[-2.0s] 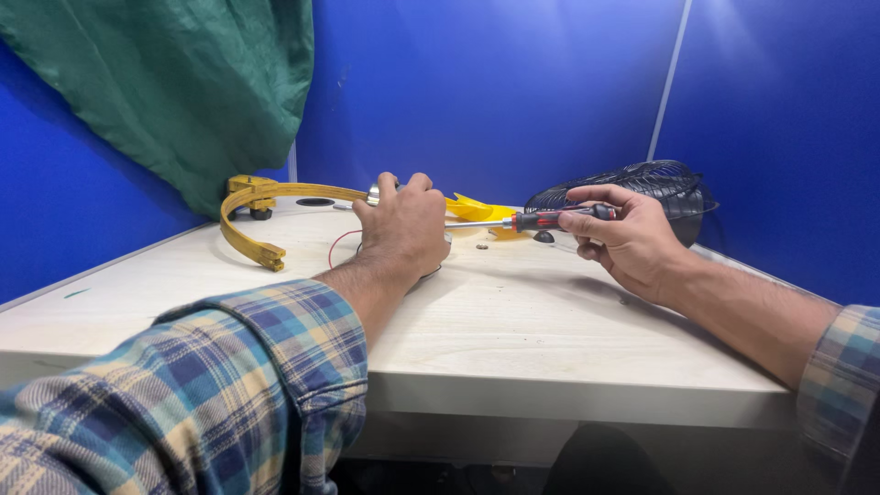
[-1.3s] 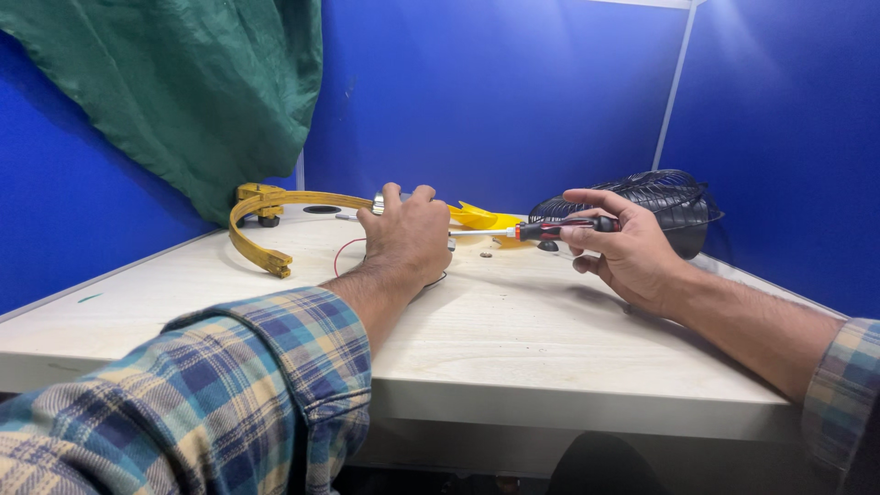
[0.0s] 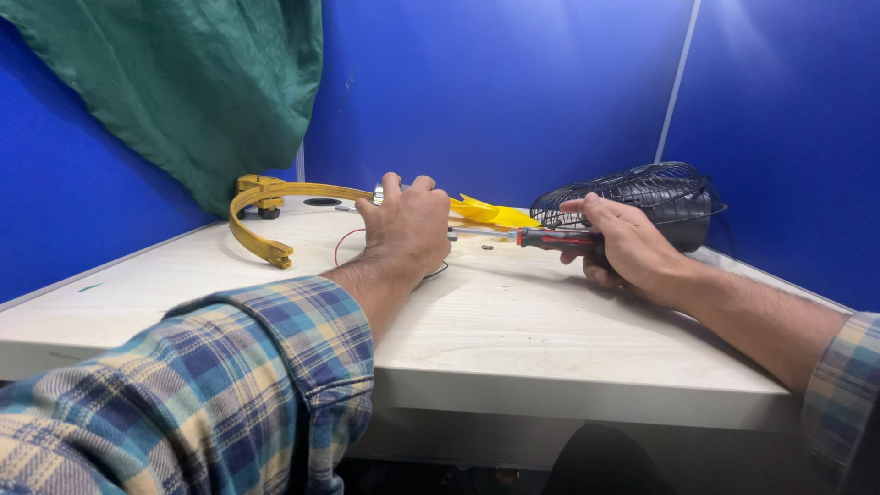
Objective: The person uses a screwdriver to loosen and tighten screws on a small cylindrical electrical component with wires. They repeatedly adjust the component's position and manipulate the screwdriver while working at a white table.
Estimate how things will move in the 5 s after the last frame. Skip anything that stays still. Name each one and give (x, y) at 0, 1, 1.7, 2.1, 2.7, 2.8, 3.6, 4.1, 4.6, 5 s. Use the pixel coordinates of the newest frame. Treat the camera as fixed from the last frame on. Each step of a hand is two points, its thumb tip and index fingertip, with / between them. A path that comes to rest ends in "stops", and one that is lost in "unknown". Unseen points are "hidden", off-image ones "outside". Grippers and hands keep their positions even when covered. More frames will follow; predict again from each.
red and black screwdriver: (533, 238) (529, 246) (526, 256) (533, 260) (533, 260) (533, 260) (533, 260) (533, 260) (545, 246) (551, 258)
small metal bracket: hidden hidden hidden hidden hidden hidden hidden hidden (477, 209) (510, 231)
thin silver screw: hidden hidden hidden hidden hidden (525, 243) (531, 226) (533, 230) stops
left hand: (432, 235)/(438, 220) (438, 230)/(443, 220) (439, 230)/(446, 219) (480, 210)/(478, 210) (527, 242)/(550, 200) (527, 243)/(548, 206) (474, 255)/(479, 239) (472, 247)/(472, 237) (460, 206)/(484, 193) (509, 231)/(520, 225)
right hand: (588, 207)/(562, 210) (570, 247)/(561, 225) (560, 267)/(547, 247) (559, 252)/(554, 237) (538, 243)/(530, 236) (539, 239)/(535, 233) (544, 234)/(541, 230) (549, 239)/(543, 235) (552, 240)/(549, 242) (555, 224)/(551, 221)

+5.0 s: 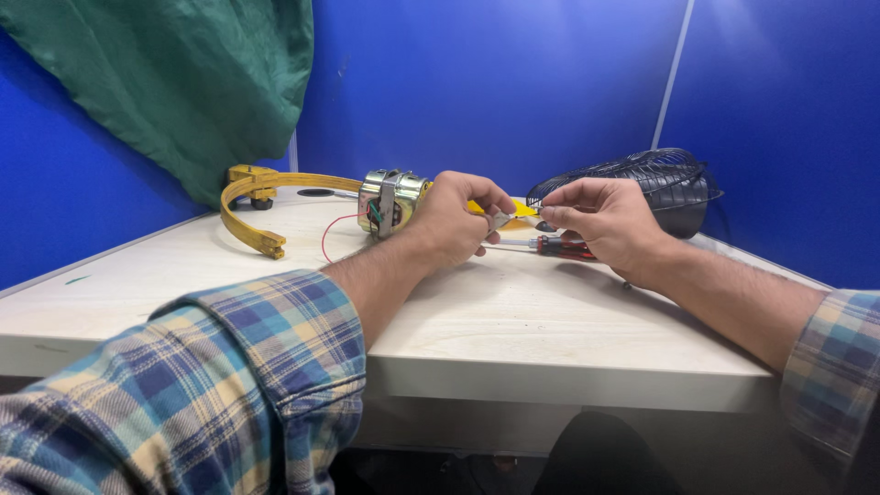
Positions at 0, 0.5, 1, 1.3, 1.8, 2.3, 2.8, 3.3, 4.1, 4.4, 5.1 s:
small metal bracket: (500, 220) (514, 232) (516, 230) (524, 231) (540, 200) (557, 207) (562, 208) (556, 206) (543, 214) (549, 207) (551, 203)
left hand: (499, 219)/(511, 213) (511, 230)/(529, 227) (508, 227)/(530, 226) (520, 227)/(537, 224) (495, 192)/(509, 193) (517, 235)/(504, 229) (490, 227)/(482, 212) (510, 213)/(522, 204) (516, 206)/(514, 207) (513, 209)/(515, 208) (496, 227)/(495, 213)
right hand: (546, 212)/(542, 209) (537, 229)/(533, 228) (538, 228)/(534, 228) (539, 233)/(530, 222) (564, 205)/(563, 209) (580, 203)/(575, 204) (587, 202)/(582, 203) (584, 204)/(582, 202) (568, 215)/(561, 210) (569, 207)/(559, 211) (582, 204)/(578, 207)

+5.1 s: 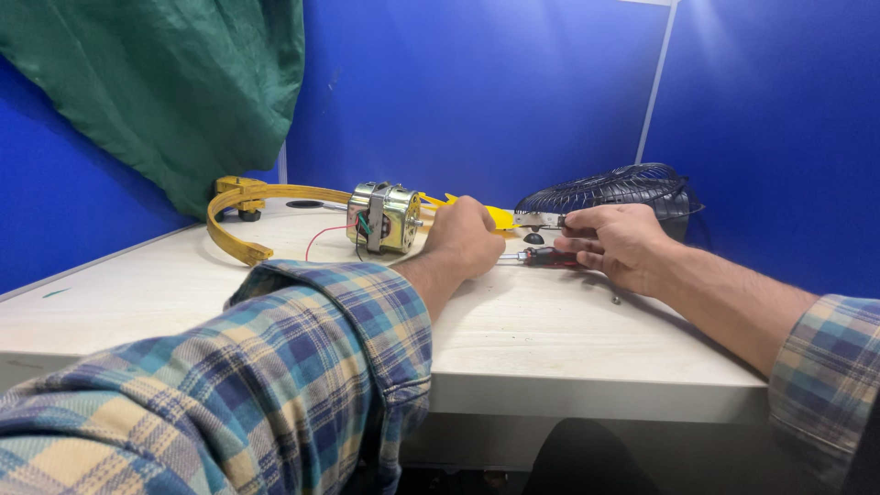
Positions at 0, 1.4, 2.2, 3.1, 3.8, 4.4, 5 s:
red and black screwdriver: (533, 257) (533, 257) (529, 238) stops
metal fan motor with wires: (384, 217) (384, 217) (384, 217) (384, 217) (384, 217) (393, 220) (407, 220)
left hand: (489, 241)/(487, 227) (393, 160)/(405, 155) (439, 249)/(424, 229) (479, 234)/(477, 235) (409, 184)/(404, 182) (377, 195)/(360, 213) (377, 194)/(371, 191)
right hand: (571, 220)/(568, 223) (577, 231)/(576, 230) (552, 253)/(548, 238) (550, 253)/(546, 240) (549, 253)/(545, 241) (548, 251)/(544, 241) (550, 246)/(546, 237)

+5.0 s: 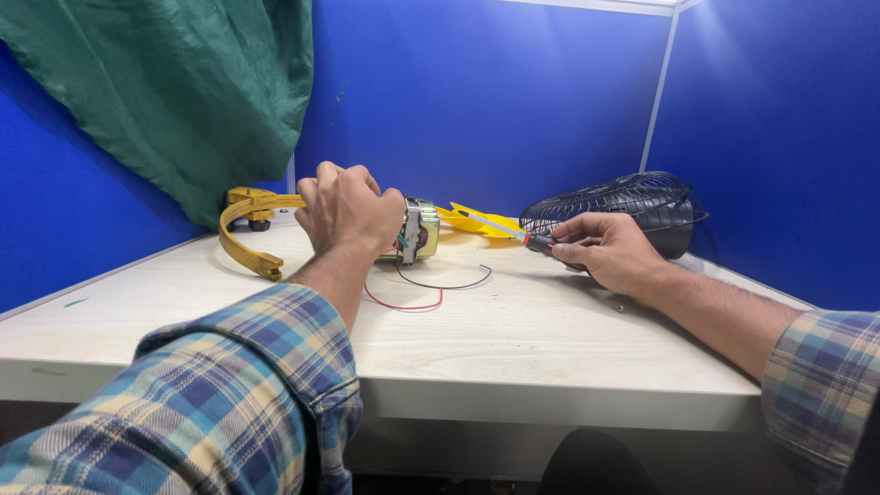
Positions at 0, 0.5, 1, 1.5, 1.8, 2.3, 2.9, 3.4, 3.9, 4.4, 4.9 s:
metal fan motor with wires: (406, 230) (412, 235) (410, 237) (436, 236) (431, 228) (426, 228) (429, 226) stops
left hand: (383, 202)/(377, 199) (361, 183)/(366, 205) (409, 198)/(373, 215) (436, 252)/(436, 212) (429, 260)/(432, 211) (426, 223)/(402, 182) (419, 205)/(403, 194) (419, 224)/(408, 184) stops
right hand: (557, 251)/(553, 242) (557, 251)/(555, 240) (560, 248)/(556, 238) (565, 237)/(564, 227) (568, 233)/(566, 219) (564, 241)/(563, 238) (566, 227)/(568, 219) (570, 221)/(574, 214) (573, 216)/(579, 214) (567, 218)/(573, 216) (567, 208)/(567, 225)

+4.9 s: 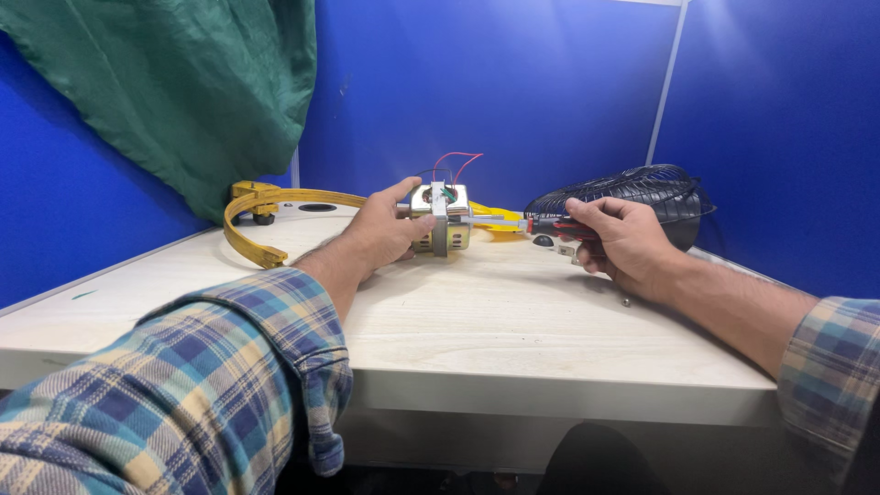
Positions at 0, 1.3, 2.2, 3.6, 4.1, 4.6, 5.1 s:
right hand: (573, 203)/(573, 220) (573, 213)/(569, 212) (610, 182)/(584, 205) (592, 199)/(578, 208) (594, 204)/(583, 211) (591, 214)/(583, 198) (592, 216)/(588, 190)

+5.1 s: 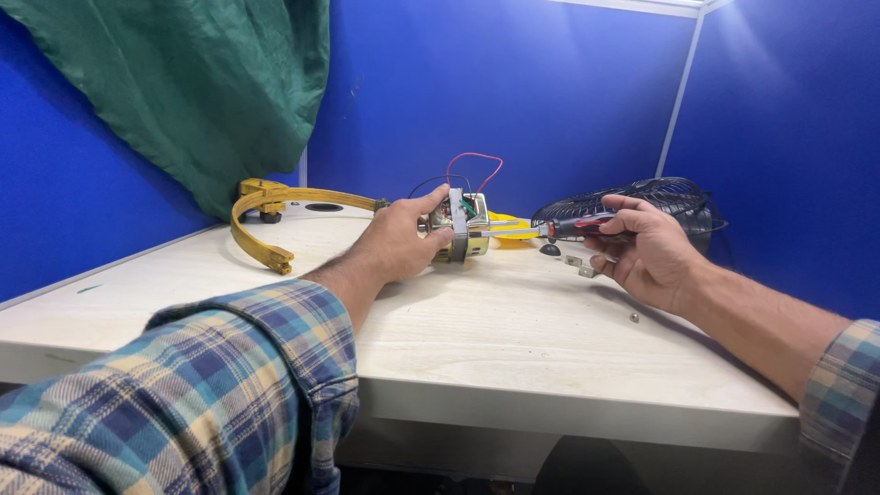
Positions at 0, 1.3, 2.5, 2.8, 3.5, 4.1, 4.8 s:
right hand: (608, 226)/(604, 199) (605, 202)/(598, 203) (599, 198)/(586, 209) (607, 223)/(603, 186) (617, 188)/(593, 194) (616, 188)/(589, 208) (606, 206)/(589, 221)

